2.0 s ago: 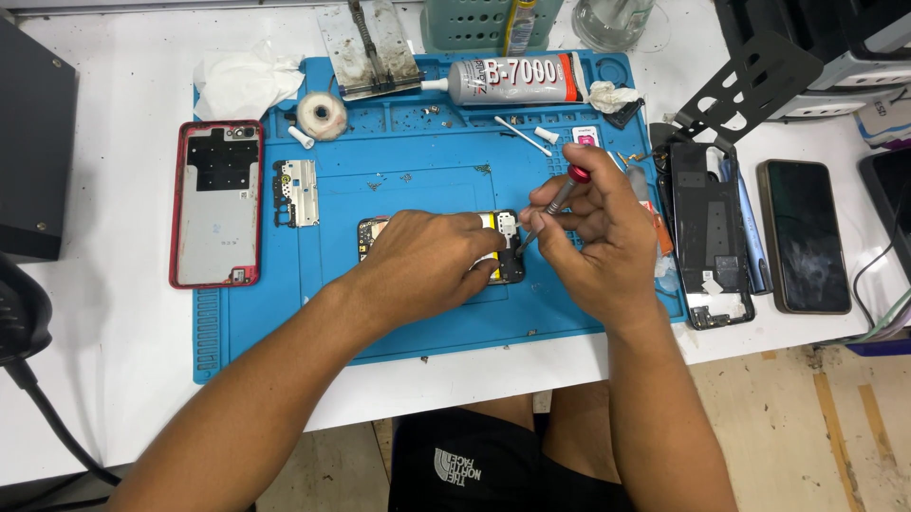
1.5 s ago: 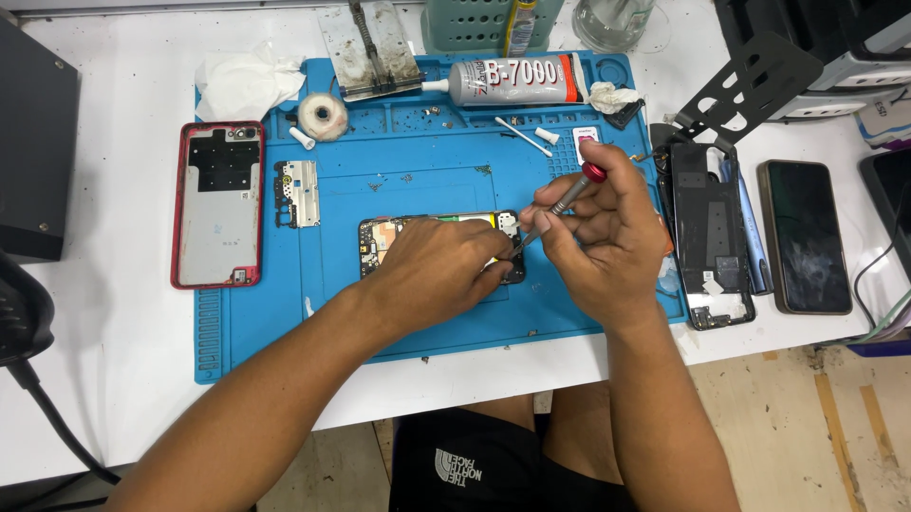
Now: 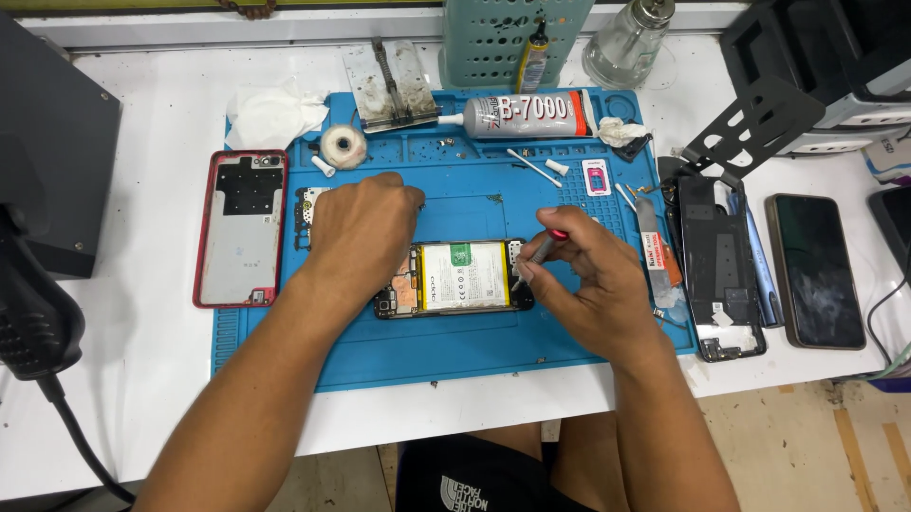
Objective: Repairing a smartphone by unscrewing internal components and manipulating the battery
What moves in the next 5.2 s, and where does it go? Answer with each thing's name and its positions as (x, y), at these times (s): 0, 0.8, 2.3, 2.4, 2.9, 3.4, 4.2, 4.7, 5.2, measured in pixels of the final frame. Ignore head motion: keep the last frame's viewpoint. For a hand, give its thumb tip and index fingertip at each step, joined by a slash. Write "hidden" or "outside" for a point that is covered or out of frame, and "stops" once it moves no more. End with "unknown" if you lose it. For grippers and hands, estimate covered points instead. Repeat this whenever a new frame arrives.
left hand: (395, 212)/(404, 221) (390, 219)/(404, 220) (490, 285)/(491, 286) (490, 285)/(491, 286) (490, 286)/(483, 293) (491, 286)/(488, 289) (497, 294)/(506, 281) (501, 294)/(510, 281) (494, 289)/(495, 290)
right hand: (525, 268)/(541, 213) (526, 263)/(545, 204) (539, 259)/(553, 203) (534, 261)/(556, 202) (536, 257)/(556, 201) (534, 254)/(555, 196) (534, 252)/(553, 195) (542, 253)/(553, 201) (537, 259)/(555, 200)

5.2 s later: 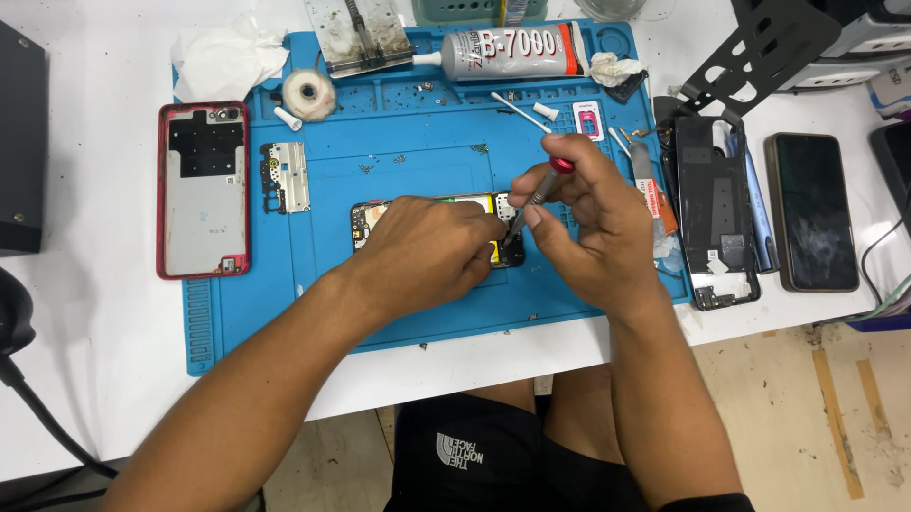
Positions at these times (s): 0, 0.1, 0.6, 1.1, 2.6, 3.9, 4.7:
precision screwdriver with red cap: (537, 196) (535, 198) (542, 194) (552, 190) (537, 214) (540, 215) (548, 206)
left hand: (484, 244)/(485, 245) (480, 243)/(478, 251) (484, 243)/(481, 249) (501, 254)/(487, 249) (397, 158)/(405, 152) (468, 222)/(490, 207) (493, 266)/(501, 249)
right hand: (529, 209)/(548, 141) (518, 211)/(543, 141) (536, 206)/(563, 132) (544, 195)/(580, 124) (521, 223)/(532, 175) (531, 225)/(538, 174) (541, 202)/(554, 160)

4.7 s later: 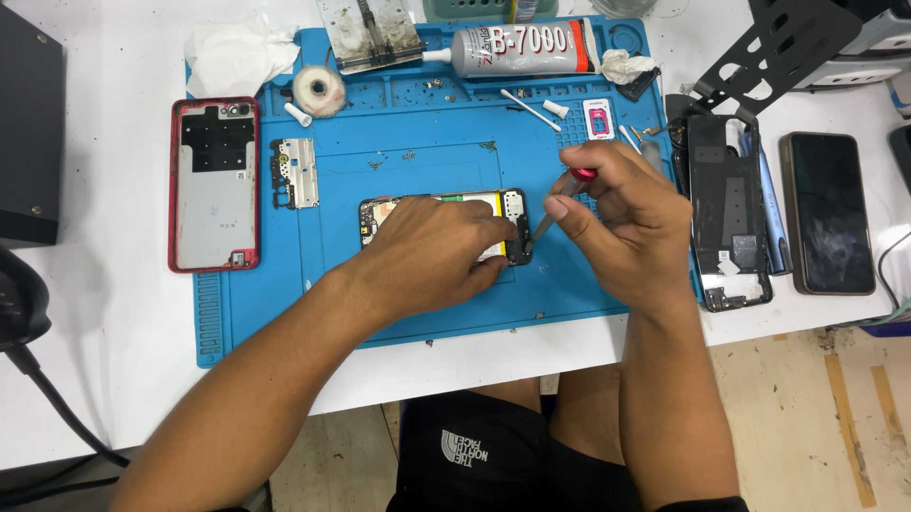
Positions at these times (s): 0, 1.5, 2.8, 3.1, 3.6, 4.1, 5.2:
left hand: (501, 264)/(510, 246) (501, 265)/(508, 244) (498, 267)/(479, 261) (496, 267)/(486, 261) (498, 264)/(485, 258) (500, 266)/(489, 256) (482, 241)/(472, 240)
right hand: (551, 199)/(565, 157) (559, 202)/(567, 156) (551, 208)/(562, 155) (543, 205)/(558, 149) (539, 207)/(562, 139) (539, 202)/(571, 133) (532, 207)/(567, 136)

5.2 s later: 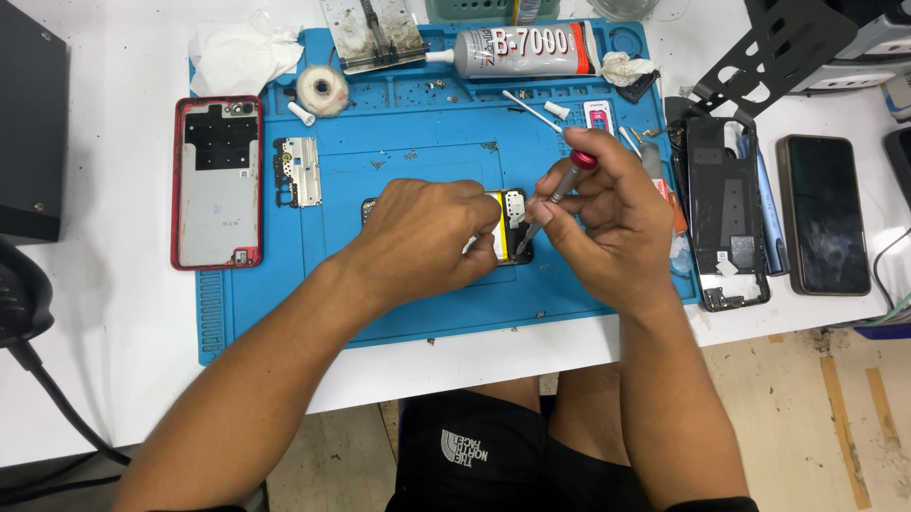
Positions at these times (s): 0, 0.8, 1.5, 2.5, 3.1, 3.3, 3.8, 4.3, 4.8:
precision screwdriver with red cap: (557, 196) (539, 222) (540, 220) (540, 219) (541, 222) (541, 224) (536, 217) stops
left hand: (483, 240)/(473, 239) (394, 147)/(400, 140) (398, 146)/(401, 150) (488, 256)/(499, 246) (487, 259)/(497, 246) (485, 259)/(495, 246) (485, 257)/(493, 247) (487, 254)/(501, 242) (484, 255)/(501, 240)
right hand: (533, 206)/(568, 136) (516, 230)/(541, 188) (519, 229)/(538, 185) (521, 238)/(540, 188) (528, 233)/(544, 190) (527, 233)/(541, 195) (518, 230)/(537, 188) stops

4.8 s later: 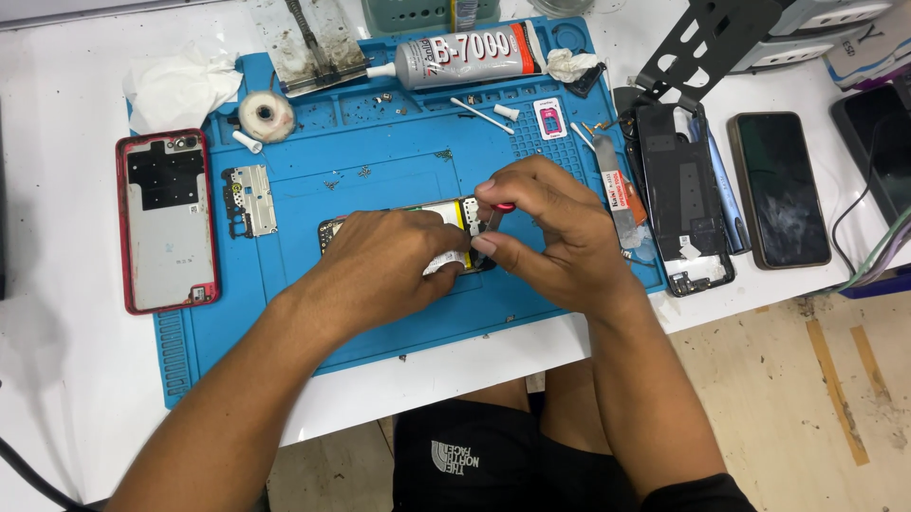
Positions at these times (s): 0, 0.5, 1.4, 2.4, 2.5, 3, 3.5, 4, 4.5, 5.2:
left hand: (449, 267)/(465, 250) (451, 270)/(460, 257) (449, 272)/(465, 252) (451, 273)/(461, 255) (451, 274)/(462, 255) (447, 269)/(450, 270) (443, 268)/(437, 282) (445, 272)/(448, 273) (449, 272)/(450, 267) (464, 277)/(464, 253)
right hand: (476, 241)/(480, 194) (492, 220)/(492, 179) (487, 237)/(486, 195) (491, 236)/(488, 192) (488, 238)/(488, 190) (479, 240)/(488, 188) (478, 238)/(485, 194) (487, 239)/(487, 183) (478, 236)/(483, 182) (484, 229)/(504, 166)

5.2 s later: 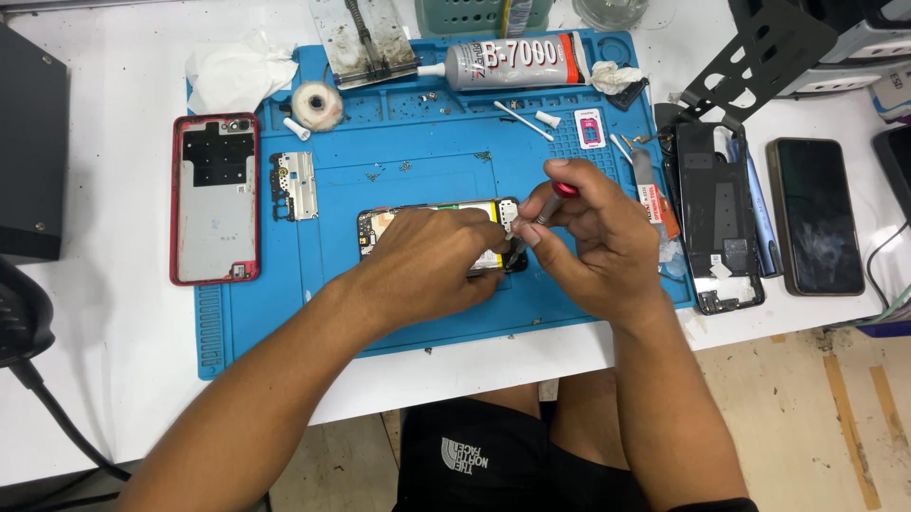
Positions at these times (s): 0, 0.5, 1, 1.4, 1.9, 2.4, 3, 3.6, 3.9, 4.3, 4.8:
precision screwdriver with red cap: (542, 216) (552, 212) (551, 208) (547, 208) (549, 208) (547, 208) (548, 208) (548, 209) (549, 208) (596, 178) (593, 178)
left hand: (495, 276)/(497, 252) (485, 254)/(485, 255) (395, 160)/(403, 158) (392, 159)/(404, 157) (383, 166)/(403, 163) (379, 164)/(400, 159) (367, 173)/(389, 164) (378, 182)/(400, 165) (375, 181)/(400, 162) (479, 252)/(484, 197) (484, 279)/(470, 196)
right hand: (523, 229)/(551, 169) (538, 219)/(577, 158) (535, 216)/(574, 152) (532, 218)/(568, 153) (533, 217)/(569, 153) (534, 218)/(566, 155) (531, 218)/(567, 155) (532, 217)/(565, 154) (531, 217)/(565, 152) (594, 166)/(681, 100) (605, 190)/(594, 142)

